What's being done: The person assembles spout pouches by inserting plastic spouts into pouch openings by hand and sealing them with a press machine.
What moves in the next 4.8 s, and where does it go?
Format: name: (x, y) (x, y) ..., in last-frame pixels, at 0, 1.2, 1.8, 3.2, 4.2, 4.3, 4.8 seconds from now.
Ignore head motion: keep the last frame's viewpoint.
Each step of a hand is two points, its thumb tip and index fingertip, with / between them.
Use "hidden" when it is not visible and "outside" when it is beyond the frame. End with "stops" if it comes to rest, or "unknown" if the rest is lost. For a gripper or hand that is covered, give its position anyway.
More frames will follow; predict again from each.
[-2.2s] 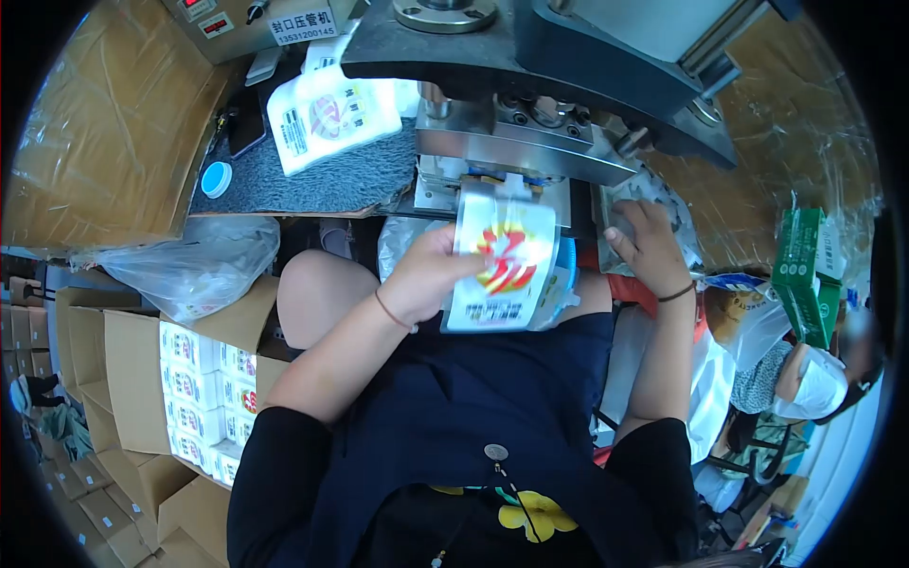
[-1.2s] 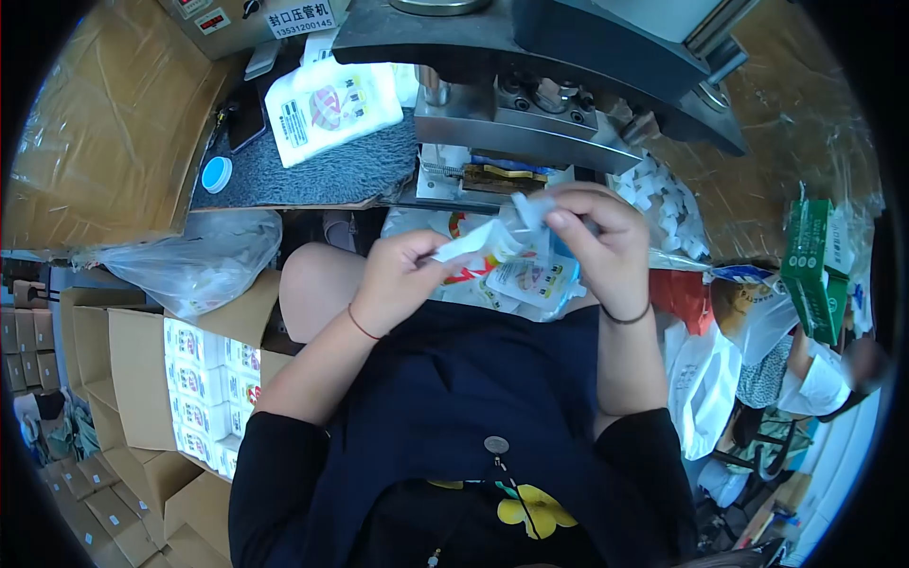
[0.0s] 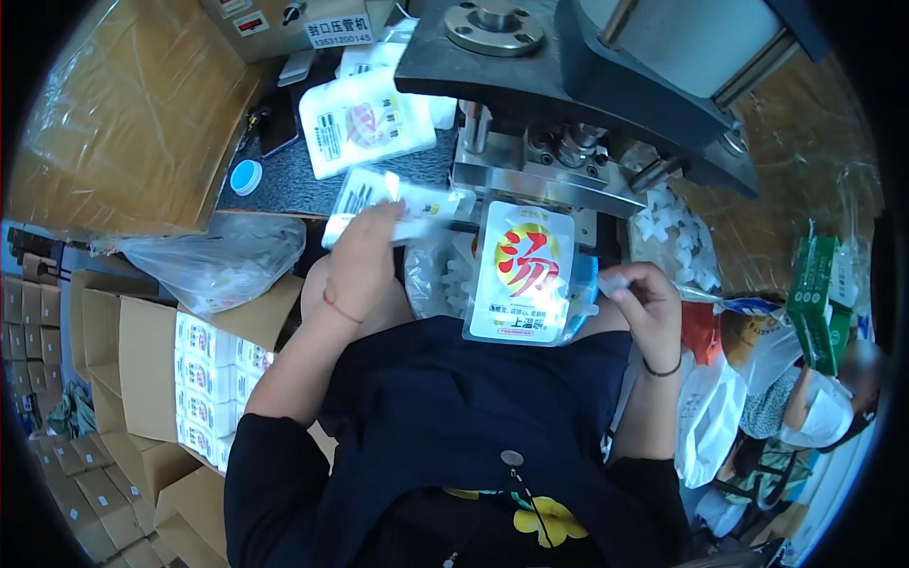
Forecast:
printed white pouch: (395, 210) (546, 289) (546, 289) hidden hidden hidden hidden
printed white pouch: (366, 125) (366, 125) (502, 280) (527, 278) hidden hidden hidden
printed white pouch: hidden hidden (371, 128) (453, 249) (526, 270) stops
printed white pouch: hidden hidden hidden (365, 124) (365, 124) (366, 124) (469, 277)
left hand: (403, 230)/(407, 202) (437, 177)/(424, 142) (484, 287)/(483, 280) (431, 258)/(433, 252) (429, 165)/(409, 128) (407, 164)/(392, 122) (457, 280)/(452, 279)
right hand: (605, 293)/(611, 282) (650, 239)/(652, 217) (586, 268)/(585, 261) (591, 269)/(587, 258) (645, 239)/(648, 210) (645, 239)/(646, 208) (629, 250)/(630, 238)

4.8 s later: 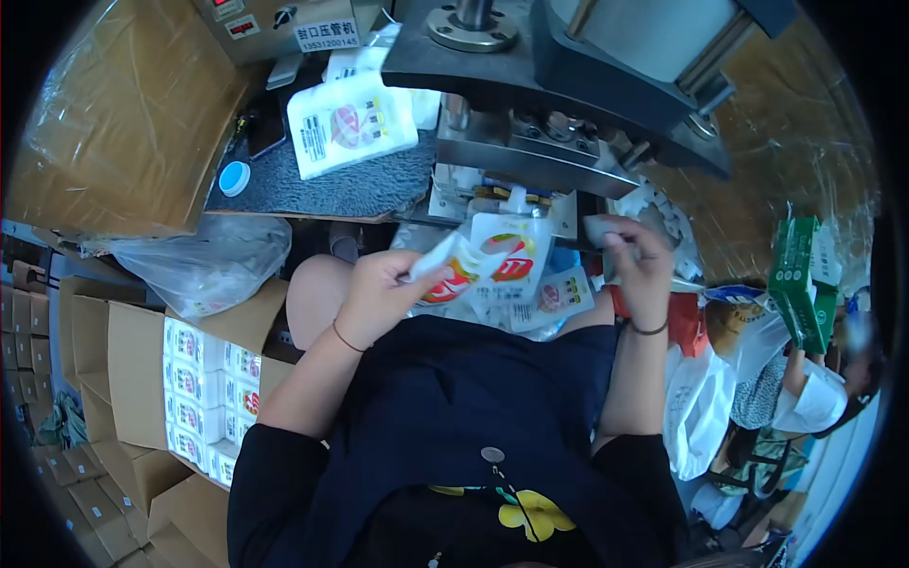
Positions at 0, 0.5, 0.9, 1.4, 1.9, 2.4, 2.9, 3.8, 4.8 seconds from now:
printed white pouch: (452, 270) (532, 320) (508, 265) (507, 266) hidden hidden hidden hidden hidden
printed white pouch: (351, 124) (351, 124) (351, 124) (363, 210) (509, 296) (540, 327) (535, 310) (508, 267) hidden
printed white pouch: hidden hidden hidden (355, 128) (355, 128) (355, 128) (355, 128) (417, 222) (508, 265)
white plastic spout: (598, 229) (570, 261) hidden hidden hidden hidden hidden hidden hidden
white plastic spout: hidden hidden hidden (675, 246) (582, 252) (578, 272) (560, 253) hidden hidden
left hand: (440, 272)/(436, 272) (519, 330)/(528, 327) (490, 240)/(494, 228) (381, 231)/(385, 211) (498, 300)/(493, 300) (519, 316)/(522, 325) (517, 320)/(528, 315) (397, 231)/(402, 227) (455, 209)/(446, 184)
right hand: (608, 238)/(608, 227) (591, 261)/(591, 236) (617, 262)/(624, 251) (660, 241)/(665, 232) (566, 256)/(584, 250) (586, 263)/(590, 268) (611, 263)/(627, 233) (552, 270)/(557, 260) (630, 233)/(635, 211)

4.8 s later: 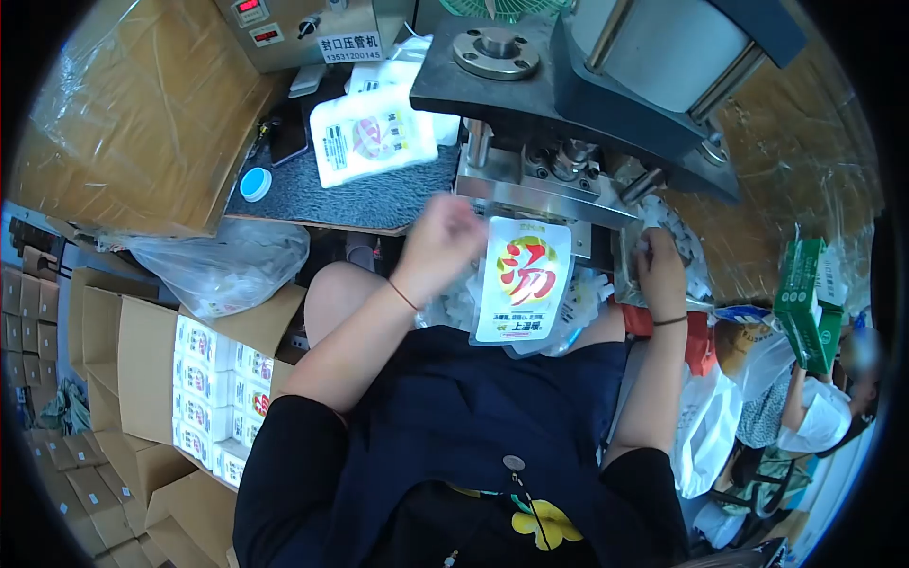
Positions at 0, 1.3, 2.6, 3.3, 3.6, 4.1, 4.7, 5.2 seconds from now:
printed white pouch: (374, 136) (523, 283) hidden hidden hidden hidden hidden hidden
printed white pouch: hidden (377, 141) (537, 322) (519, 282) (519, 282) hidden hidden hidden
printed white pouch: hidden hidden (378, 149) (396, 221) (508, 282) (551, 338) (521, 282) (521, 282)
printed white pouch: hidden hidden hidden (376, 139) (376, 139) (376, 139) (376, 139) (436, 236)
left hand: (473, 225)/(465, 200) (522, 283)/(531, 273) (529, 325)/(541, 314) (393, 239)/(406, 210) (482, 292)/(481, 290) (542, 340)/(552, 343) (479, 224)/(472, 209) (416, 250)/(418, 240)
right hand: (642, 252)/(647, 231) (639, 277)/(643, 272) (633, 245)/(633, 226) (655, 255)/(656, 245) (566, 262)/(563, 250) (591, 278)/(585, 270) (638, 229)/(640, 211) (610, 262)/(612, 245)

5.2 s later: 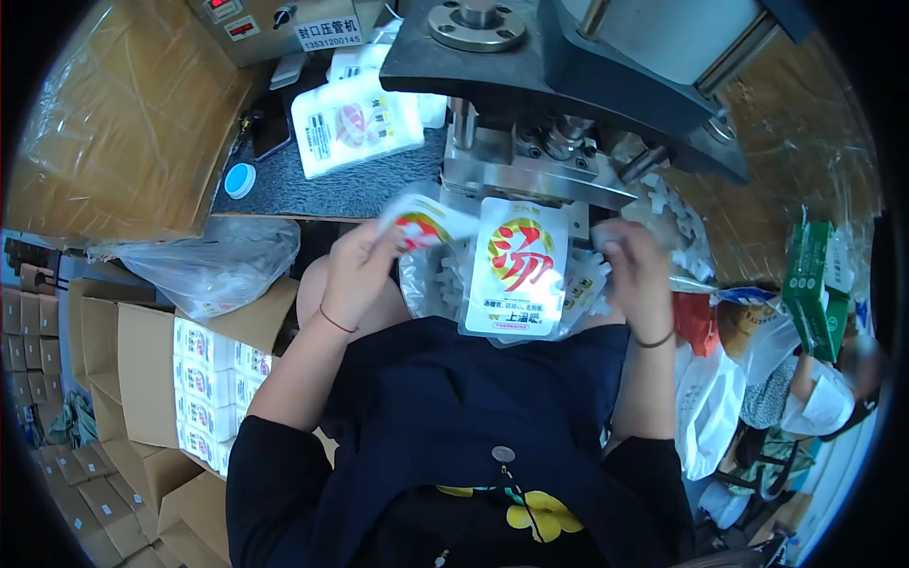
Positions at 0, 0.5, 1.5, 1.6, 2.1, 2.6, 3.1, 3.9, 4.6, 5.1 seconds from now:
printed white pouch: (426, 223) (542, 323) (519, 271) (519, 271) hidden hidden hidden hidden hidden hidden
printed white pouch: (357, 124) (357, 124) (391, 211) (442, 241) (536, 316) (515, 270) (515, 270) hidden hidden hidden
printed white pouch: hidden hidden (357, 126) (357, 126) (357, 126) (357, 126) (383, 213) (468, 268) (542, 318) (521, 267)
white plastic spout: (605, 237) (571, 262) hidden hidden hidden hidden hidden hidden hidden hidden
white plastic spout: hidden hidden (615, 245) (577, 248) (564, 238) hidden hidden hidden hidden hidden
left hand: (405, 239)/(408, 228) (529, 319)/(535, 325) (395, 230)/(402, 218) (430, 250)/(433, 248) (524, 321)/(535, 312) (448, 190)/(435, 167) (379, 245)/(383, 222) (499, 295)/(503, 287) (530, 325)/(540, 322) (432, 179)/(416, 148)
right hand: (611, 244)/(612, 227) (578, 257)/(570, 249) (621, 245)/(621, 232) (583, 254)/(581, 240) (620, 237)/(622, 216) (631, 215)/(641, 189) (640, 219)/(642, 199) (663, 234)/(670, 221) (614, 241)/(610, 226) (637, 221)/(639, 206)

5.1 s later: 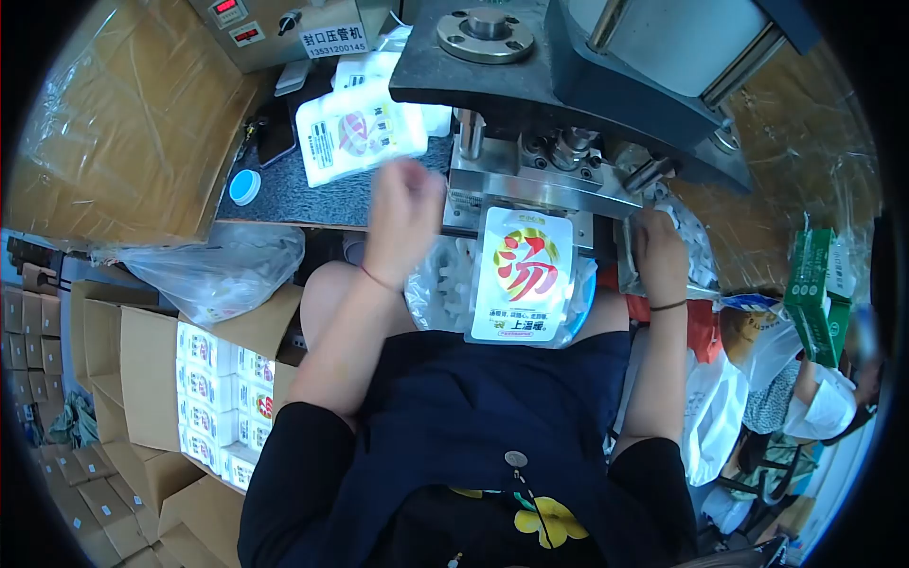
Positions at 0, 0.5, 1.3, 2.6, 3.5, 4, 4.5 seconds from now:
printed white pouch: (361, 133) (448, 242) (522, 274) (510, 268) hidden hidden hidden
printed white pouch: hidden (363, 137) (363, 137) (549, 336) (520, 278) hidden hidden
printed white pouch: hidden hidden hidden (363, 138) (373, 217) (531, 300) (544, 329)
white plastic spout: hidden hidden hidden hidden (650, 262) (577, 262) (573, 268)
left hand: (437, 189)/(421, 157) (429, 257)/(431, 252) (517, 275)/(526, 263) (537, 334)/(547, 330) (383, 241)/(393, 216) (516, 317)/(510, 311) (532, 338)/(542, 331)
right hand: (641, 229)/(643, 214) (612, 265)/(616, 246) (644, 239)/(644, 220) (612, 267)/(615, 242) (646, 264)/(649, 255) (588, 273)/(594, 271) (617, 258)/(627, 233)

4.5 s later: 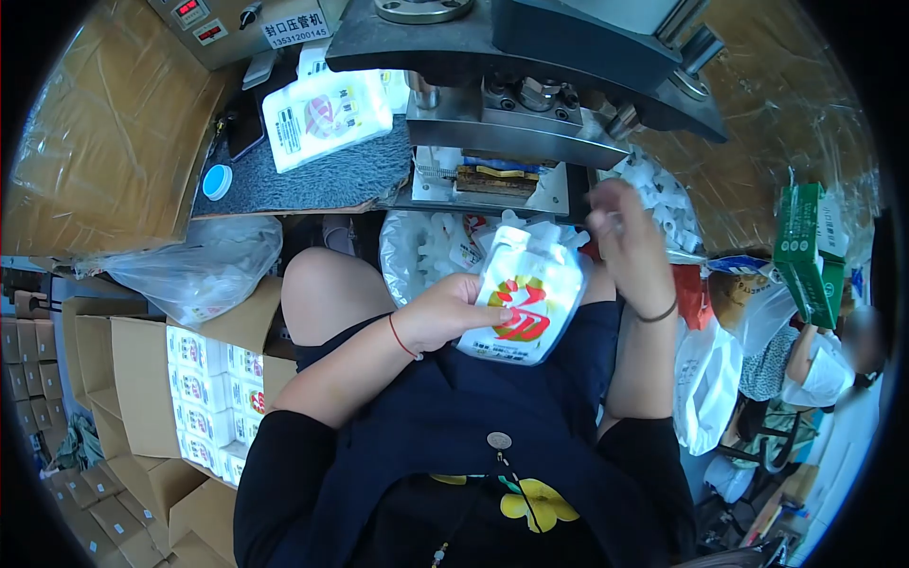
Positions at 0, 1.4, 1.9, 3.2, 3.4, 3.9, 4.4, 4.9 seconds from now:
printed white pouch: (523, 298) (500, 266) stops
printed white pouch: (327, 118) (327, 118) (327, 118) (340, 142) (335, 143) (486, 260) (525, 317) (536, 318)
white plastic spout: hidden hidden hidden (625, 205) (639, 197) (545, 218) (561, 247) (563, 264)
white plastic spout: hidden hidden hidden hidden hidden (588, 219) (592, 233) (597, 260)
left hand: (509, 308)/(520, 300) outside outside (371, 141)/(344, 104) (366, 169)/(340, 125) (468, 272)/(457, 271) (518, 306)/(521, 310) (529, 313)/(536, 312)
right hand: (593, 220)/(602, 194) (615, 200)/(619, 185) (615, 200)/(619, 185) (625, 208)/(627, 187) (637, 198)/(642, 181) (552, 220)/(549, 208) (552, 243)/(557, 226) (569, 271)/(570, 252)

